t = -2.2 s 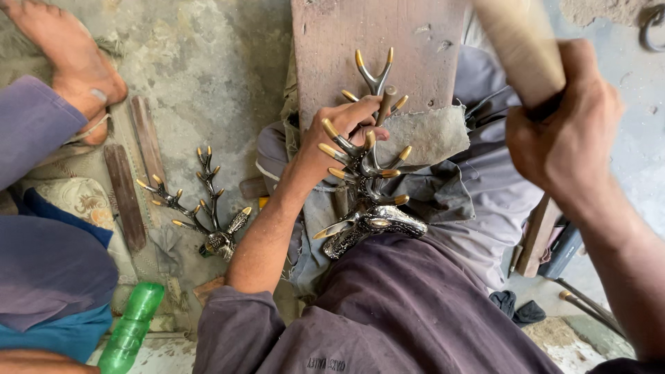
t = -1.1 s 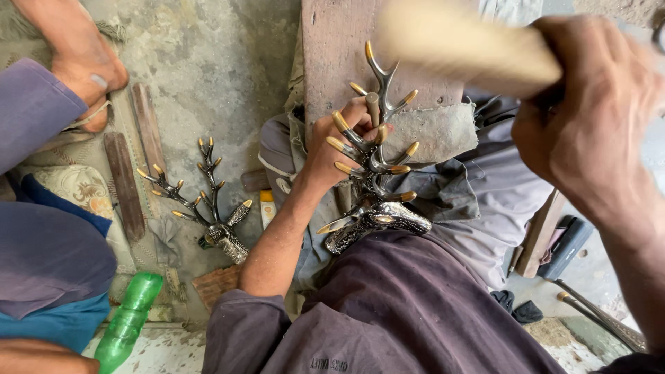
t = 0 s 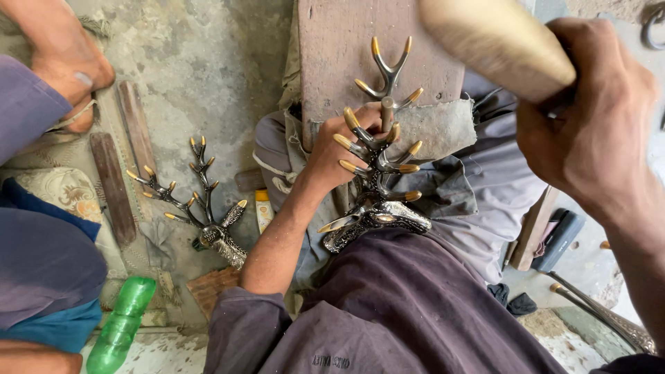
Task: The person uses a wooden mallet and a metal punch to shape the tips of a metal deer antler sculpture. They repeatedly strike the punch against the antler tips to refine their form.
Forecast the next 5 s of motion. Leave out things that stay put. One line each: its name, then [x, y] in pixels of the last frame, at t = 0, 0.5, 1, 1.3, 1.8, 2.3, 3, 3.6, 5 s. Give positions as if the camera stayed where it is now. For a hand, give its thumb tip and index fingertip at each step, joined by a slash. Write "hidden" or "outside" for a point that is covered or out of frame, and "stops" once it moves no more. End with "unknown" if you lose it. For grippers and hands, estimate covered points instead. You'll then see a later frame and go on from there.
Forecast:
wooden mallet stick: [509, 47] [497, 72] [506, 100] [515, 65] [485, 110] [514, 121] [525, 102] [524, 125] [558, 179]
metal punch: [388, 114] [392, 115] [394, 123] [389, 128] [390, 135] [403, 136] [421, 147] [423, 154] [460, 144]
left hand: [390, 133]/[389, 115] [397, 139]/[393, 118] [401, 144]/[396, 126] [396, 151]/[390, 139] [389, 157]/[391, 133] [410, 162]/[405, 142] [418, 167]/[420, 145] [417, 175]/[414, 156] [448, 166]/[471, 131]
right hand: [538, 88]/[551, 51] [550, 88]/[542, 62] [561, 94]/[562, 74] [533, 110]/[540, 81] [551, 124]/[552, 90] [563, 128]/[569, 110] [564, 140]/[560, 119] [551, 131]/[556, 110] [549, 201]/[569, 189]

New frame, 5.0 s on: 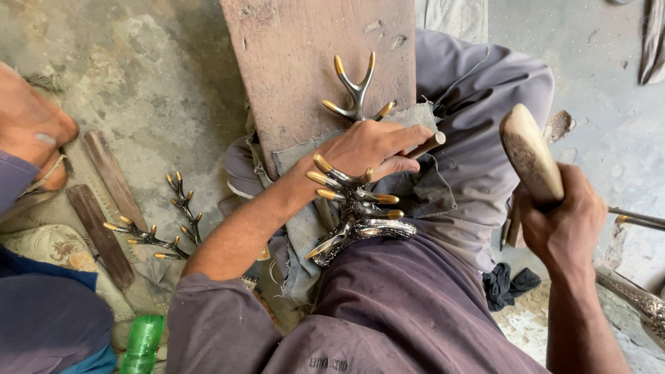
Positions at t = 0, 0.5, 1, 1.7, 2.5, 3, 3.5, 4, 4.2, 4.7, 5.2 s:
wooden mallet stick: [535, 161] [522, 163] [521, 162] [517, 173] [530, 151] [536, 97] [511, 88] [513, 118] [590, 78] [580, 74] [538, 98]
metal punch: [424, 148] [421, 151] [433, 154] [426, 165] [345, 77] [408, 73] [417, 92] [430, 95] [419, 85] [418, 87] [416, 101]
left hand: [416, 171]/[433, 133] [420, 172]/[422, 142] [412, 175]/[440, 142] [409, 182]/[437, 158] [366, 106]/[357, 84] [410, 108]/[415, 61] [415, 114]/[429, 74] [397, 98]/[426, 86] [398, 106]/[417, 75] [401, 107]/[424, 75] [389, 112]/[410, 92]
right hand: [530, 185]/[548, 170] [541, 166]/[551, 157] [512, 186]/[533, 170] [521, 196]/[538, 185] [510, 195]/[536, 172] [527, 153]/[555, 115] [563, 112]/[585, 81] [531, 147]/[548, 117] [532, 145]/[567, 110] [534, 143]/[563, 111] [516, 154]/[527, 123]

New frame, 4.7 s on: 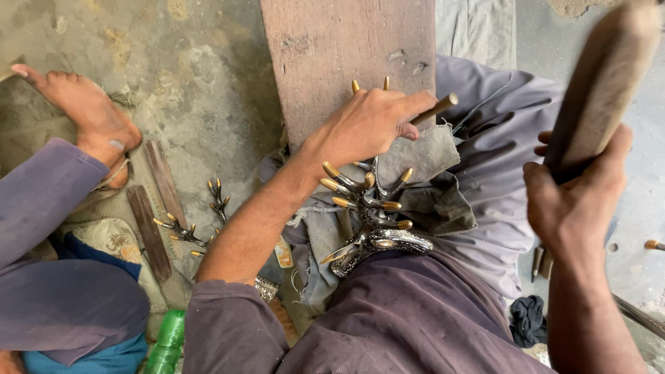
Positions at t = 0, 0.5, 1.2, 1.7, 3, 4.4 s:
wooden mallet stick: [595, 99] [556, 122] [467, 87] [407, 69] [502, 28] outside
metal punch: [433, 109] [433, 122] [335, 146] hidden [369, 75] [382, 71]
left hand: [418, 127]/[440, 98] [407, 132]/[426, 114] [355, 148]/[338, 140] [351, 152]/[338, 149] [387, 92]/[371, 66] [396, 94]/[381, 67]
right hand: [551, 165]/[580, 134] [535, 176]/[545, 145] [503, 122]/[500, 76] [385, 63]/[371, 48] [560, 54]/outside [557, 16]/outside

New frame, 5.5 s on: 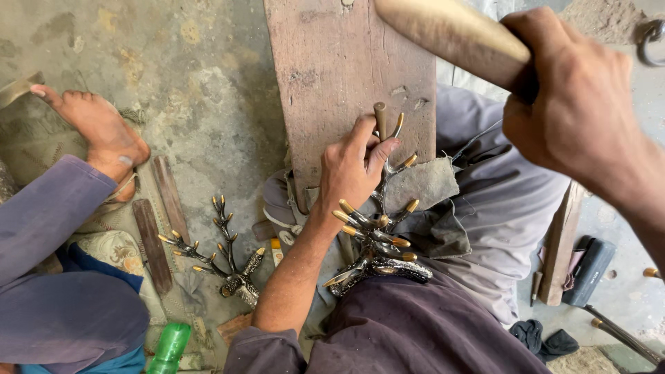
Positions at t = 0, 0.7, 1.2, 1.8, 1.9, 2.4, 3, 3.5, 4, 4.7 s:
wooden mallet stick: [468, 42] [492, 91] [477, 91] [487, 87] [467, 87] [408, 82] [398, 47] [381, 103] [417, 115] [415, 302]
metal punch: [381, 123] [398, 125] [380, 132] [334, 136] [338, 141] [346, 141] [352, 142] [355, 154] [369, 157] [311, 275]
left hand: [396, 142]/[380, 123] [401, 148]/[395, 121] [398, 152]/[380, 139] [357, 143]/[338, 133] [365, 142]/[345, 134] [366, 140]/[352, 148] [368, 147]/[357, 143] [370, 152]/[355, 150] [382, 156]/[369, 152] [328, 289]/[324, 278]
right hand: [527, 79]/[503, 39] [543, 101]/[527, 72] [526, 96]/[522, 64] [559, 117]/[553, 78] [549, 106]/[541, 67] [448, 60]/[461, 56] [470, 58]/[450, 34] [433, 69]/[414, 48] [481, 101]/[460, 83] [448, 323]/[420, 287]

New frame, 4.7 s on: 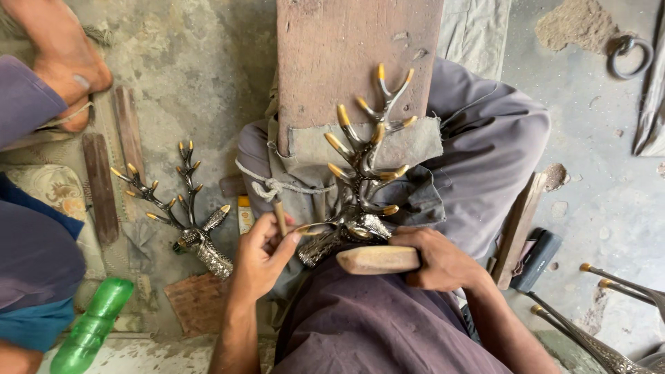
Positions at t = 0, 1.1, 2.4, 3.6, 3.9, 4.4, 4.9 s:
wooden mallet stick: [382, 260] [517, 158] [583, 73] [584, 69] [568, 89] [563, 81] [557, 95]
metal punch: [281, 219] [426, 72] [450, 77] [444, 76] [447, 81] [445, 81] [437, 83]
left hand: [297, 236]/[294, 224] [431, 95]/[427, 58] [440, 104]/[450, 72] [438, 104]/[441, 71] [437, 111]/[443, 75] [434, 112]/[436, 78] [429, 109]/[431, 83]
right hand: [411, 282]/[389, 246] [485, 195]/[509, 165] [578, 132]/[597, 84] [587, 126]/[616, 72] [562, 146]/[589, 98] [564, 134]/[566, 97] [561, 154]/[581, 110]

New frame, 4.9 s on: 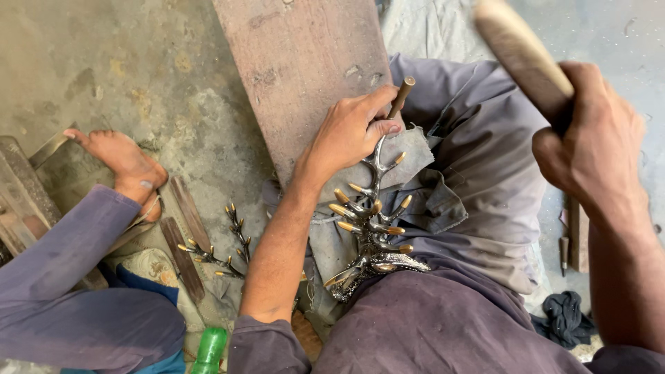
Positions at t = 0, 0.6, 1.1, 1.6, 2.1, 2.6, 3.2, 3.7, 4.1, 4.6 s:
wooden mallet stick: [530, 64] [509, 65] [405, 39] [408, 20] [388, 21] [401, 20] outside [569, 206] [558, 188] [558, 188]
metal punch: [400, 99] [350, 96] [352, 95] [364, 87] [358, 95] [367, 97] [340, 104] [349, 247] [344, 242] [346, 217]
metal deer head sculpture with gold-tipped antlers: [371, 229] [371, 229] [371, 229] [371, 229] [371, 229] [371, 229] [371, 229] [384, 225] [371, 221] [397, 287]
left hand: [401, 124]/[394, 100] [367, 108]/[346, 92] [370, 105]/[351, 94] [379, 104]/[359, 84] [378, 108]/[360, 104] [385, 110]/[365, 103] [364, 117]/[354, 113] [402, 250]/[364, 240] [389, 243]/[369, 240] [371, 241]/[364, 235]
right hand: [560, 123]/[563, 71] [542, 127]/[543, 66] [511, 12]/[486, 6] [492, 2]/outside outside outside [574, 41]/outside [533, 209]/[553, 184] [488, 225]/[492, 202] [409, 321]/[410, 285]

